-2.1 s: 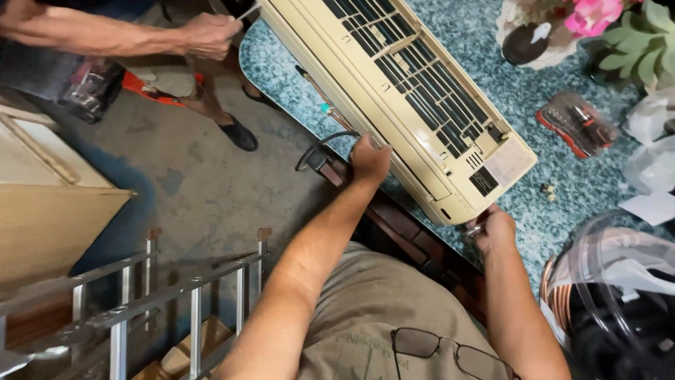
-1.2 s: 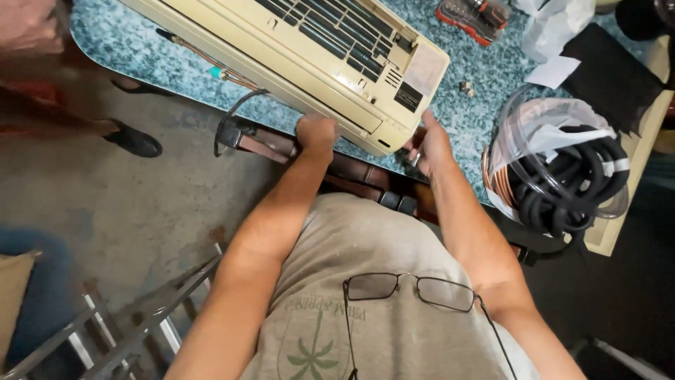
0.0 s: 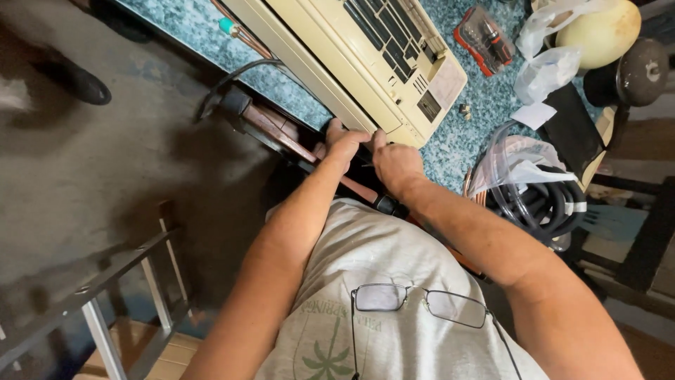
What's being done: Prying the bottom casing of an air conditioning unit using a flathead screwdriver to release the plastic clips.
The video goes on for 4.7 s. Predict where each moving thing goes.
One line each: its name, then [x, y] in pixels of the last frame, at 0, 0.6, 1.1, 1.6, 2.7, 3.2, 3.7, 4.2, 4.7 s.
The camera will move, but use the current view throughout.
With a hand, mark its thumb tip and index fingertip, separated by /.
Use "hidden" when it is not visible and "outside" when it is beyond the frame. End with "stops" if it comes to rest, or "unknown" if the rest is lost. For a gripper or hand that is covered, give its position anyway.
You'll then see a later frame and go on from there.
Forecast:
cream air conditioner indoor unit: [353, 37] [358, 41] [357, 53] [367, 48] [390, 39] [384, 35] [375, 27] [382, 27] [380, 8]
small flathead screwdriver: [371, 165] hidden hidden [440, 151] [475, 133] [455, 129] [427, 99] [445, 74] [437, 94]
left hand: [367, 138]/[348, 124] [372, 140]/[357, 131] [391, 147]/[366, 142] [401, 126]/[389, 125] [441, 111]/[430, 116] [435, 121]/[423, 122] [426, 125]/[419, 118] [433, 109]/[425, 114] [437, 107]/[430, 104]
right hand: [383, 157]/[383, 133] [395, 146]/[395, 141] [407, 160]/[410, 156] [428, 142]/[435, 134] [452, 126]/[457, 113] [443, 119]/[454, 109] [428, 104]/[439, 81] [433, 87]/[443, 83] [443, 99]/[443, 82]

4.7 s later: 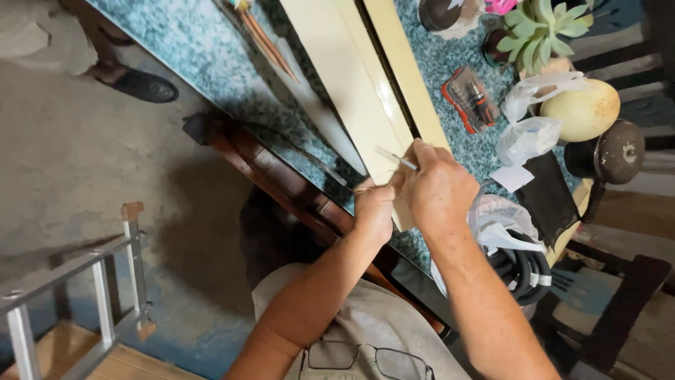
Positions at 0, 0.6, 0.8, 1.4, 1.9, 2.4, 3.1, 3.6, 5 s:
cream air conditioner indoor unit: [359, 69] [323, 26] [326, 14] [342, 4] [352, 1] [344, 7] [375, 27] [393, 39] [416, 31]
small flathead screwdriver: [405, 161] [417, 148] [419, 143] [433, 140] [440, 132] [426, 143] [456, 180] [475, 205] [484, 205]
left hand: [407, 171]/[401, 166] [390, 200]/[390, 186] [390, 197]/[386, 185] [406, 184]/[393, 182] [407, 182]/[394, 188] [413, 195]/[406, 194] [403, 198]/[392, 194] [354, 105]/[355, 49] [322, 51]/outside
right hand: [409, 168]/[412, 150] [409, 164]/[413, 158] [412, 162]/[413, 159] [425, 158]/[422, 154] [429, 148]/[428, 143] [424, 154]/[423, 150] [464, 185]/[473, 171] [447, 196]/[467, 170] [465, 193]/[475, 174]

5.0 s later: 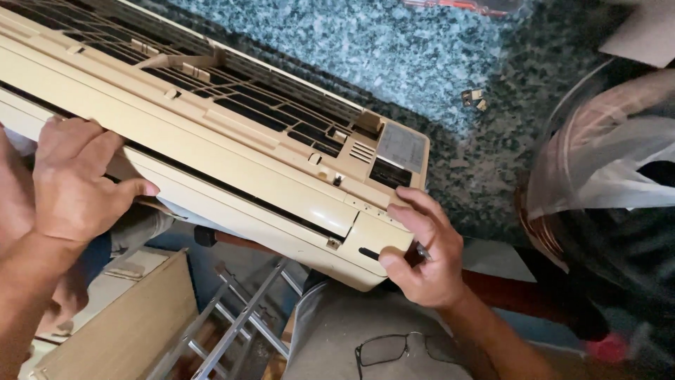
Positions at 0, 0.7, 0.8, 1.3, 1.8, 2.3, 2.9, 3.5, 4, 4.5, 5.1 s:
cream air conditioner indoor unit: [179, 132] [191, 131] [192, 134] [199, 142] [245, 134] [255, 140] [302, 187] [319, 218] [316, 227] [303, 236] [258, 197]
small flathead screwdriver: [421, 251] [420, 263] [421, 264] [430, 266] [451, 224] [432, 235] [433, 246] [445, 258] [434, 253] [415, 248] [419, 255]
left hand: [162, 193]/[117, 148] [279, 261]/[249, 209] [292, 264]/[262, 217] [300, 264]/[275, 222] [308, 263]/[284, 224] [310, 273]/[283, 231] [317, 258]/[296, 211] [355, 273]/[321, 230] [364, 280]/[324, 234] [359, 281]/[323, 234] [347, 237]/[300, 214]
right hand: [383, 246]/[394, 207] [382, 268]/[396, 225] [381, 274]/[397, 229] [404, 270]/[402, 233] [421, 225]/[440, 183] [439, 249]/[423, 226] [440, 264]/[430, 236] [457, 260]/[448, 270] [442, 253]/[442, 266] [416, 256]/[415, 264] [422, 265]/[416, 263]

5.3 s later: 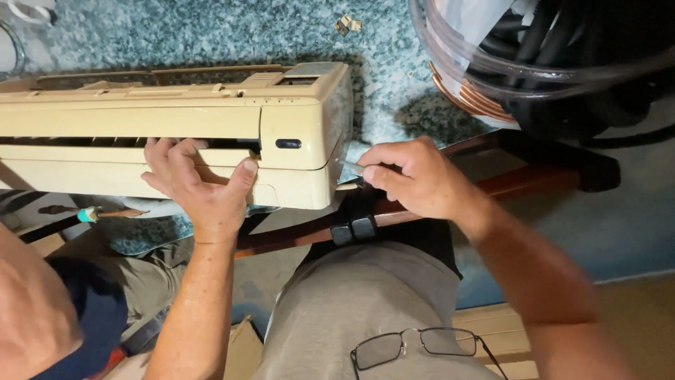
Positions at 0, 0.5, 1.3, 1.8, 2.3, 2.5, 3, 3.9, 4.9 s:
cream air conditioner indoor unit: [127, 132] [128, 129] [131, 123] [130, 116] [127, 120] [124, 118] [127, 109] [168, 102] [156, 107]
small flathead screwdriver: [356, 167] [355, 154] [342, 156] [341, 157] [338, 162] [338, 161] [338, 152] [330, 114] [332, 168]
left hand: [259, 162]/[205, 157] [260, 161]/[207, 155] [251, 158]/[201, 145] [245, 157]/[192, 134] [247, 161]/[194, 135] [245, 158]/[197, 134] [239, 147]/[197, 129] [314, 159]/[277, 103] [317, 166]/[279, 118]
right hand: [371, 171]/[361, 172] [366, 145]/[352, 151] [348, 149]/[353, 157] [349, 157]/[345, 160] [346, 162]/[341, 164] [345, 161]/[342, 164] [342, 152]/[342, 158] [341, 124]/[332, 109] [319, 161]/[327, 131]

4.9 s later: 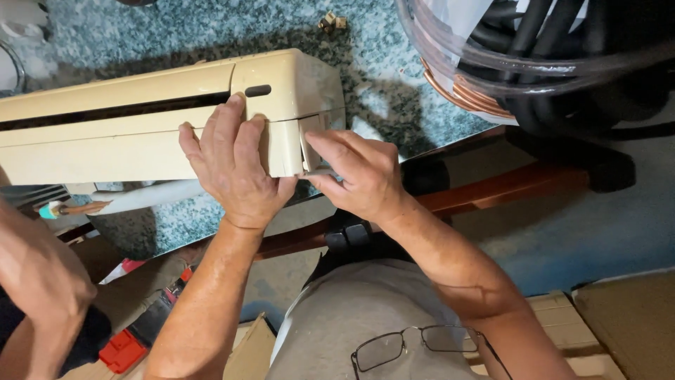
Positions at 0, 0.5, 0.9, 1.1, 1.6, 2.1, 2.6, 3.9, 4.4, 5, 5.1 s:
cream air conditioner indoor unit: [121, 121] [118, 126] [111, 134] [107, 134] [121, 140] [120, 145] [109, 151] [37, 135] [48, 112] [62, 96] [64, 99]
small flathead screwdriver: [320, 173] [311, 190] [322, 180] [352, 163] [346, 167] [326, 175] [331, 176] [309, 167] [306, 155] [314, 150] [327, 155]
left hand: [300, 174]/[261, 123] [299, 180]/[264, 123] [301, 181]/[263, 123] [300, 176]/[260, 122] [302, 162]/[256, 121] [302, 163]/[256, 122] [298, 155]/[257, 124] [233, 140]/[240, 111] [230, 126]/[244, 107] stops
right hand: [307, 166]/[311, 134] [305, 166]/[310, 139] [318, 164]/[319, 137] [317, 161]/[331, 141] [312, 162]/[325, 146] [323, 154]/[330, 173] [325, 155]/[323, 156] [300, 153]/[289, 101] [296, 147]/[290, 86] [286, 151]/[297, 93] [296, 151]/[303, 108]

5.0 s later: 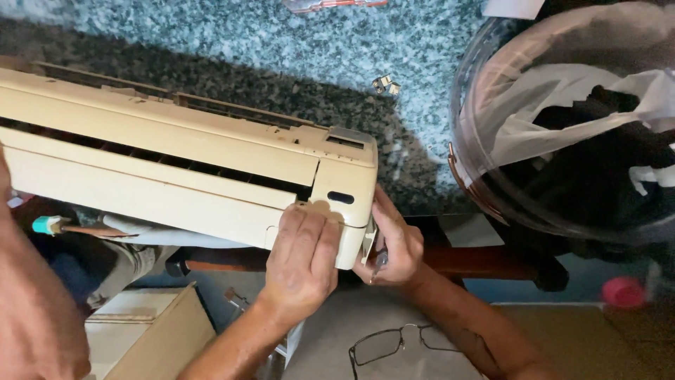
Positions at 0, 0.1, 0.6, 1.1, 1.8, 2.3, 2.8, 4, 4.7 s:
cream air conditioner indoor unit: [148, 164] [147, 165] [155, 168] [156, 195] [145, 214] [156, 224] [155, 225] [131, 259] [144, 225]
small flathead screwdriver: [380, 261] [387, 264] [396, 260] [394, 269] hidden hidden hidden [398, 247] [379, 252]
left hand: [326, 236]/[335, 222] [327, 236]/[336, 221] [328, 238]/[337, 222] [330, 233]/[334, 223] [310, 244]/[325, 237] [322, 244]/[319, 254] [305, 244]/[317, 256] [319, 260]/[333, 242] [333, 254]/[337, 236]
right hand: [347, 245]/[376, 205] [354, 245]/[373, 213] [350, 247]/[376, 218] [348, 255]/[375, 223] [351, 247]/[375, 221] [352, 247]/[374, 227] [361, 254]/[379, 234] [400, 258]/[396, 241] [395, 247]/[408, 269]

